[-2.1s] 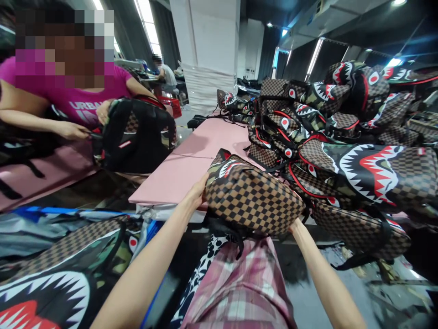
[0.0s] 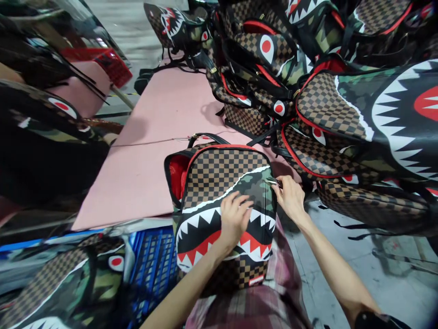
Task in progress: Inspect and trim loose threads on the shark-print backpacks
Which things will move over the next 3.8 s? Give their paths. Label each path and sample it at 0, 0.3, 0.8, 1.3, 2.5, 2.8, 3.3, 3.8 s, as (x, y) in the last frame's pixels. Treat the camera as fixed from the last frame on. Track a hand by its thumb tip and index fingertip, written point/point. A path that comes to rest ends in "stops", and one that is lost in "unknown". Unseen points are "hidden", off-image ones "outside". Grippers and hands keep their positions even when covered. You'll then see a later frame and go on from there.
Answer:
checkered shark-print backpack: (224, 212) (225, 211) (222, 211) (221, 213) (220, 235) (229, 227) (218, 217) (220, 219)
small black thread snips: (275, 183) (277, 181) (280, 173) (284, 181) stops
left hand: (248, 207)/(251, 203) (266, 214)/(259, 197) (250, 212)/(250, 206) (255, 208)/(252, 200) (249, 233)/(256, 207) (262, 228)/(266, 208) (255, 221)/(260, 198) (257, 214)/(255, 196)
right hand: (273, 185)/(276, 178) (274, 181)/(274, 179) (279, 184)/(280, 173) (267, 222)/(261, 218) unknown

